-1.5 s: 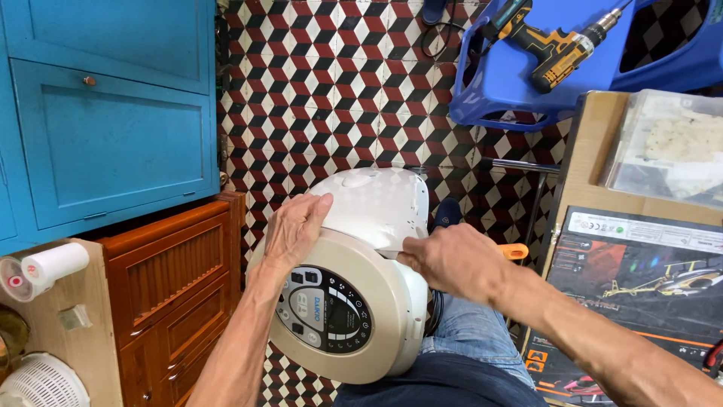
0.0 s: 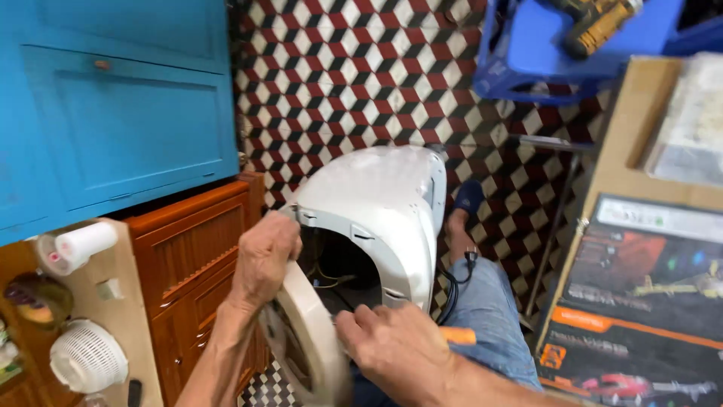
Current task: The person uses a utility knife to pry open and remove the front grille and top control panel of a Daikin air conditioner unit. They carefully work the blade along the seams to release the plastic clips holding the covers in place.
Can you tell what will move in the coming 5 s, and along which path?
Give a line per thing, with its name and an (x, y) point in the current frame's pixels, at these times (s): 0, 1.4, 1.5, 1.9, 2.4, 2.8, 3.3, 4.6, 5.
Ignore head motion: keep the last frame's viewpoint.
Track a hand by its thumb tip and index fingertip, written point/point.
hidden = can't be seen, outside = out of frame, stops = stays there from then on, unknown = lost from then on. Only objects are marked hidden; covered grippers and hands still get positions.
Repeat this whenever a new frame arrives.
beige oval control panel cover: (303, 333) (237, 362) (230, 363) (256, 342) (272, 339) (259, 353) (249, 349) (287, 361) (256, 347)
white appliance body: (373, 226) (290, 320) stops
orange-handled knife: (435, 333) (307, 397) (303, 393) (292, 395) (334, 357) (308, 395) (304, 405) (393, 389) (339, 386)
left hand: (298, 226)/(291, 254) (163, 290)/(184, 268) (188, 297)/(204, 282) (201, 321)/(236, 295) (209, 342)/(226, 310) (205, 347)/(225, 309) (191, 349)/(216, 313) (184, 373)/(218, 323) (181, 346)/(212, 311)
right hand: (358, 339)/(362, 332) outside/(279, 380) outside/(277, 376) outside/(270, 375) (309, 376)/(321, 315) outside/(294, 337) (266, 406)/(279, 341) (364, 404)/(373, 339) (303, 388)/(317, 357)

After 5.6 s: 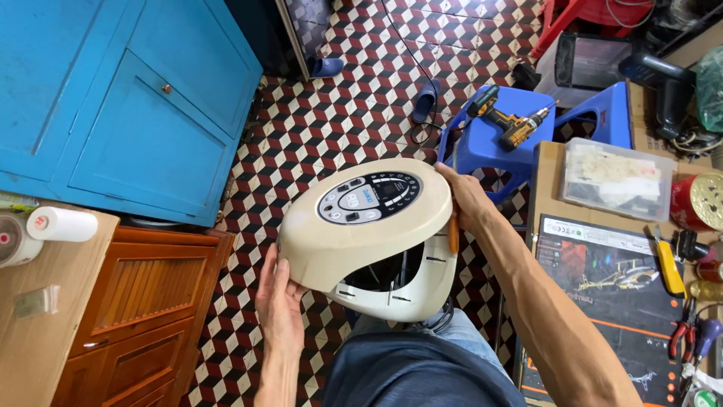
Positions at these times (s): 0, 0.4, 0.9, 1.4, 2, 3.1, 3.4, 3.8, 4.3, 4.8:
beige oval control panel cover: (364, 220) (342, 225) (331, 211) (330, 207) (334, 199) (334, 195) (337, 190) (337, 195) (354, 195) (358, 198)
orange-handled knife: (453, 220) (418, 185) (404, 171) (406, 198) (396, 200) (392, 197) (393, 207) (372, 240) (399, 235) (407, 227)
left hand: (281, 265)/(274, 246) (296, 308)/(275, 289) (292, 286)/(261, 261) (301, 260)/(275, 220) (289, 269)/(279, 216) (299, 252)/(278, 218) (296, 246)/(283, 213) (297, 252)/(284, 216) (306, 264)/(281, 230) (322, 270)/(324, 272)
right hand: (437, 162)/(432, 184) (394, 139)/(391, 153) (384, 129)/(384, 145) (409, 153)/(391, 158) (403, 162)/(386, 152) (394, 162)/(380, 161) (390, 173)/(373, 173) (358, 207)/(345, 207) (373, 204)/(368, 212) (381, 213)/(377, 224)

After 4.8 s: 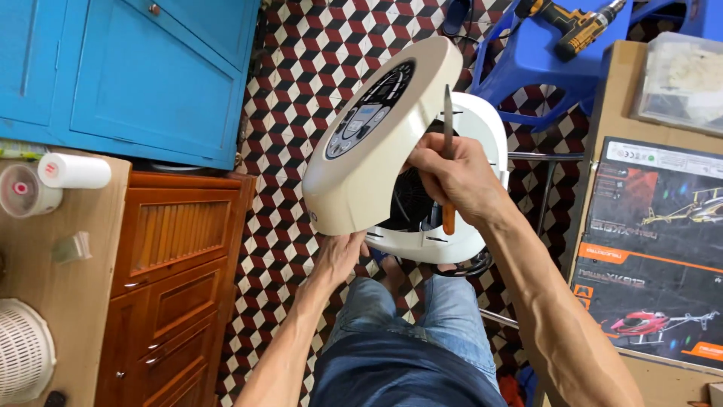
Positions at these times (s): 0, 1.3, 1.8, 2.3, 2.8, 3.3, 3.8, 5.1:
beige oval control panel cover: (378, 136) (333, 169) (332, 168) (337, 165) (343, 163) (341, 166) (342, 171) (329, 157)
orange-handled knife: (448, 164) (424, 178) (420, 147) (420, 145) (398, 217) (392, 201) (395, 198) (405, 116)
left hand: (357, 223)/(360, 223) (305, 246)/(332, 227) (298, 246)/(324, 233) (303, 246)/(329, 231) (306, 242)/(335, 226) (307, 245)/(334, 229) (290, 243)/(336, 228) (282, 235)/(295, 222)
right hand: (411, 154)/(409, 168) (414, 127)/(387, 135) (400, 103)/(387, 104) (392, 112)/(382, 126) (370, 188)/(357, 189) (359, 177)/(355, 188) (363, 174)/(357, 186) (399, 74)/(386, 77)

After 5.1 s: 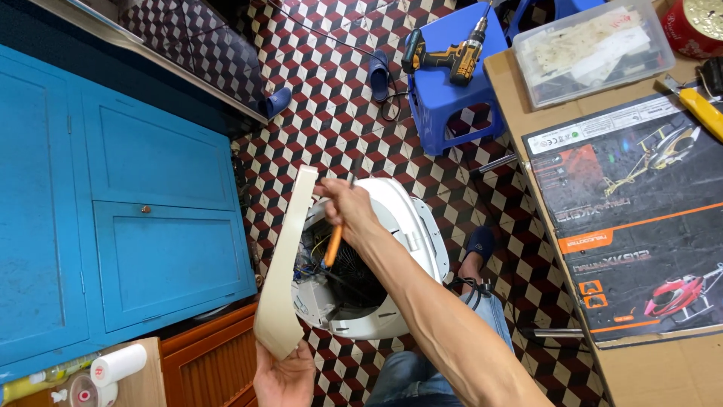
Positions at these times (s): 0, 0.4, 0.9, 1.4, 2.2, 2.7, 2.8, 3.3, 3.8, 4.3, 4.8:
beige oval control panel cover: (285, 262) (282, 263) (283, 261) (286, 257) (294, 255) (303, 257) (308, 259) (315, 259) (289, 241) (270, 248) (285, 262)
orange-handled knife: (342, 213) (338, 197) (344, 189) (345, 184) (353, 187) (373, 188) (379, 188) (404, 230) (335, 225) (315, 219) (384, 247)
left hand: (258, 342)/(269, 325) (258, 345)/(268, 326) (259, 342)/(269, 324) (272, 343)/(278, 326) (281, 346)/(288, 331) (273, 343)/(280, 325) (271, 345)/(280, 326) (249, 320)/(272, 293) (278, 288)/(297, 294) (335, 320)/(269, 286) (305, 316)/(269, 319)
right hand: (327, 181)/(318, 185) (319, 175)/(314, 179) (318, 175)/(316, 180) (323, 167)/(316, 175) (328, 164)/(319, 176) (349, 157)/(342, 180) (354, 156)/(347, 183) (368, 200)/(378, 225) (285, 223)/(302, 230) (261, 225)/(280, 235) (362, 250)/(363, 241)

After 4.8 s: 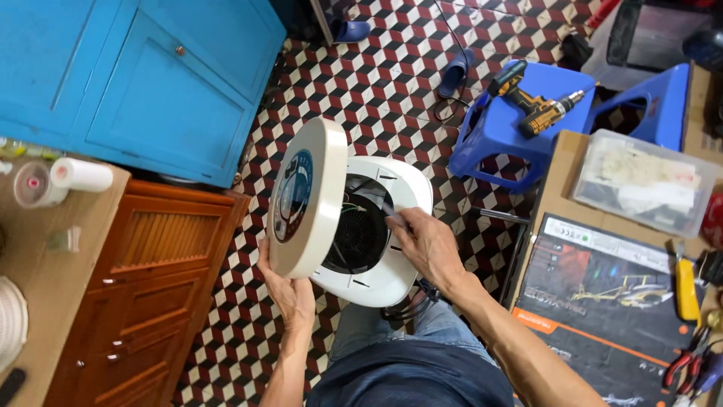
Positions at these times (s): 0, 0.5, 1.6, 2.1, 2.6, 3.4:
beige oval control panel cover: (307, 198) (309, 213) (406, 228) (430, 231) (391, 222) (392, 197)
white appliance body: (367, 235) (372, 244) (408, 297) (416, 309) (447, 271) (471, 234)
orange-handled knife: (404, 232) (419, 239) (450, 346) (514, 273) (555, 282) (593, 291)
left hand: (301, 254)/(265, 240) (293, 262)/(265, 250) (362, 233)/(347, 200) (381, 246)/(356, 211) (413, 287)/(365, 244) (385, 255)/(338, 227)
right hand: (386, 224)/(387, 217) (416, 279)/(395, 252) (391, 348)/(412, 311) (532, 221)/(500, 236) (371, 195)/(380, 192) (577, 294)/(584, 294)

